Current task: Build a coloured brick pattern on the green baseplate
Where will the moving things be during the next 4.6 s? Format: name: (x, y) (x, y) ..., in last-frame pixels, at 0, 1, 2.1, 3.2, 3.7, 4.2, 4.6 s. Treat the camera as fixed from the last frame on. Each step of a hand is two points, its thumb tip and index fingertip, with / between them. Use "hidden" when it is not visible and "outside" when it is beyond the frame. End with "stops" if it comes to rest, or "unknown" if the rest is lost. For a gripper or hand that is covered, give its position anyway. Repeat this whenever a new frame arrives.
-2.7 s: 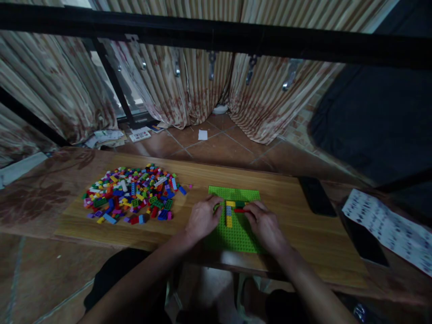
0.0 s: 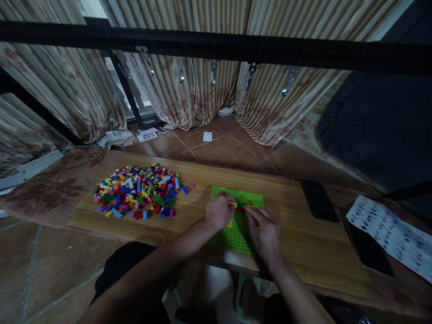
dark green brick: (171, 202) hidden hidden (251, 213) stops
left hand: (232, 206)/(235, 203) (240, 251)/(237, 243) (203, 212)/(210, 212) (233, 215)/(239, 206) (240, 220)/(246, 210) (246, 223)/(250, 213) (246, 223)/(250, 213)
right hand: (249, 214)/(243, 209) (187, 197)/(186, 196) (213, 218)/(216, 212) (254, 216)/(253, 213) (255, 214)/(251, 213) stops

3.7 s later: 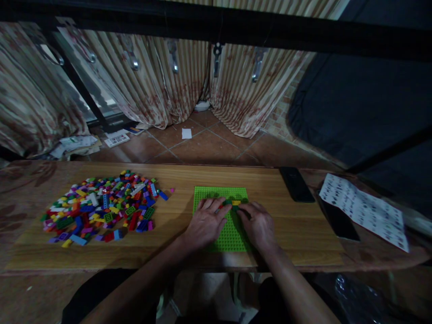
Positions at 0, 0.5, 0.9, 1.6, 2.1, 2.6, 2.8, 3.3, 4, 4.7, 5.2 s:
dark green brick: (149, 212) (149, 212) (149, 212) (149, 212) (149, 212) (148, 218) (150, 217) (166, 221) (164, 227) (245, 221) (241, 215)
left hand: (226, 220)/(231, 208) (232, 221)/(236, 210) (232, 221)/(236, 210) (189, 192)/(190, 184) (65, 172)/(82, 168) (43, 177)/(62, 174) (43, 178)/(64, 175) (85, 175)/(98, 174) (137, 185)/(147, 185) (186, 207)/(193, 205) (212, 216)/(217, 213)
right hand: (241, 210)/(236, 210) (239, 210)/(236, 214) (240, 211)/(235, 212) (261, 202)/(260, 198) (179, 245)/(176, 240) (153, 220)/(143, 218) (153, 219)/(144, 217) (166, 225)/(164, 220) (171, 231)/(167, 226) (241, 224)/(245, 219) (245, 218)/(242, 214)

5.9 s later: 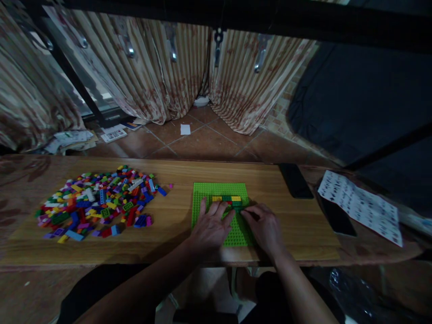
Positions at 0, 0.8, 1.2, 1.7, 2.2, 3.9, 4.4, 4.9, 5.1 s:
left hand: (231, 227)/(234, 213) (232, 225)/(235, 212) (233, 224)/(235, 212) (234, 221)/(237, 213) (235, 223)/(237, 214) (78, 171)/(89, 166) (65, 174)/(78, 170) (44, 177)/(59, 172) (43, 176)/(59, 172)

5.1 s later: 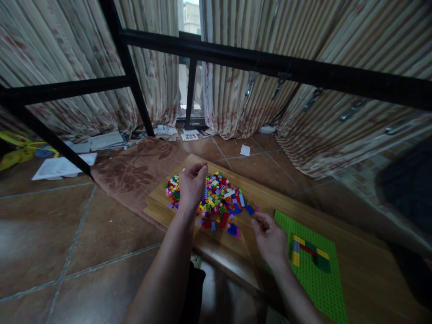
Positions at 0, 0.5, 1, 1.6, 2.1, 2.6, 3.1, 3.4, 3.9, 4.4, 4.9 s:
blue brick: (250, 210) (257, 230) (330, 278) (318, 268) (316, 274) (314, 274) (323, 273) (322, 273) (323, 269) stops
left hand: (209, 167)/(210, 166) (246, 188)/(248, 187) (293, 239)/(298, 237) (299, 245)/(303, 244) (295, 241)/(299, 239) (295, 242)/(299, 241) (297, 244)/(300, 244) (299, 244)/(302, 244) (318, 266)/(319, 265) (325, 274)/(316, 271) (322, 267)/(314, 269)
right hand: (253, 217)/(253, 214) (262, 234)/(259, 227) (343, 285)/(333, 274) (333, 275)/(324, 268) (329, 285)/(319, 268) (323, 285)/(316, 270) (327, 280)/(332, 279) (325, 278)/(333, 280) (331, 275)/(330, 281) (329, 276)/(327, 275) (333, 275)/(328, 271)

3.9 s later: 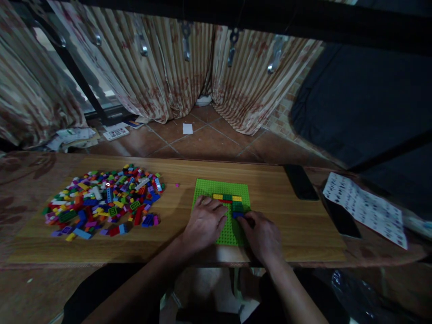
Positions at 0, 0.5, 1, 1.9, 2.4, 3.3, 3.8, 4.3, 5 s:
blue brick: (149, 220) (149, 220) (149, 220) (149, 220) (149, 220) (149, 220) (149, 220) (149, 219) (156, 210)
left hand: (226, 218)/(228, 215) (233, 220)/(229, 221) (233, 216)/(229, 220) (234, 221)/(237, 215) (233, 222)/(236, 214) (174, 183)/(178, 177) (35, 171)/(44, 162) (5, 178)/(15, 168) (41, 174)/(55, 170)
right hand: (241, 217)/(244, 222) (240, 219)/(241, 218) (243, 216)/(241, 215) (243, 211)/(242, 217) (241, 211)/(242, 217) (257, 206)/(256, 216) (156, 242)/(157, 239) (145, 224)/(147, 218) (151, 210)/(160, 209)

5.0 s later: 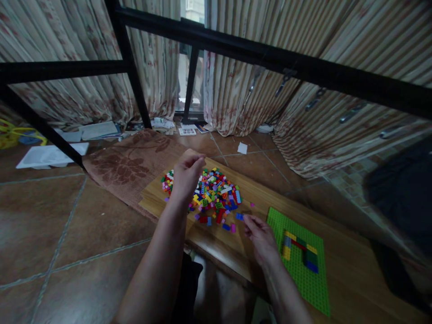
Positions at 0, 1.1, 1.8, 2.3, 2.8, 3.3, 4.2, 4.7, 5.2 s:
small grey-blue brick: hidden hidden hidden hidden hidden hidden hidden (326, 281) (316, 276)
left hand: (205, 161)/(207, 160) (314, 258)/(308, 255) (306, 250)/(303, 246) (309, 247)/(303, 247) (304, 246)/(302, 251) (262, 206)/(268, 196) (306, 280)/(307, 275) (281, 235)/(285, 231) (245, 213)/(244, 213)
right hand: (243, 216)/(242, 217) (242, 216)/(239, 219) (212, 195)/(208, 195) (213, 180)/(212, 177) (215, 188)/(209, 184) (256, 204)/(253, 200) (315, 276)/(309, 275) (338, 284)/(326, 279) (321, 280)/(316, 267)

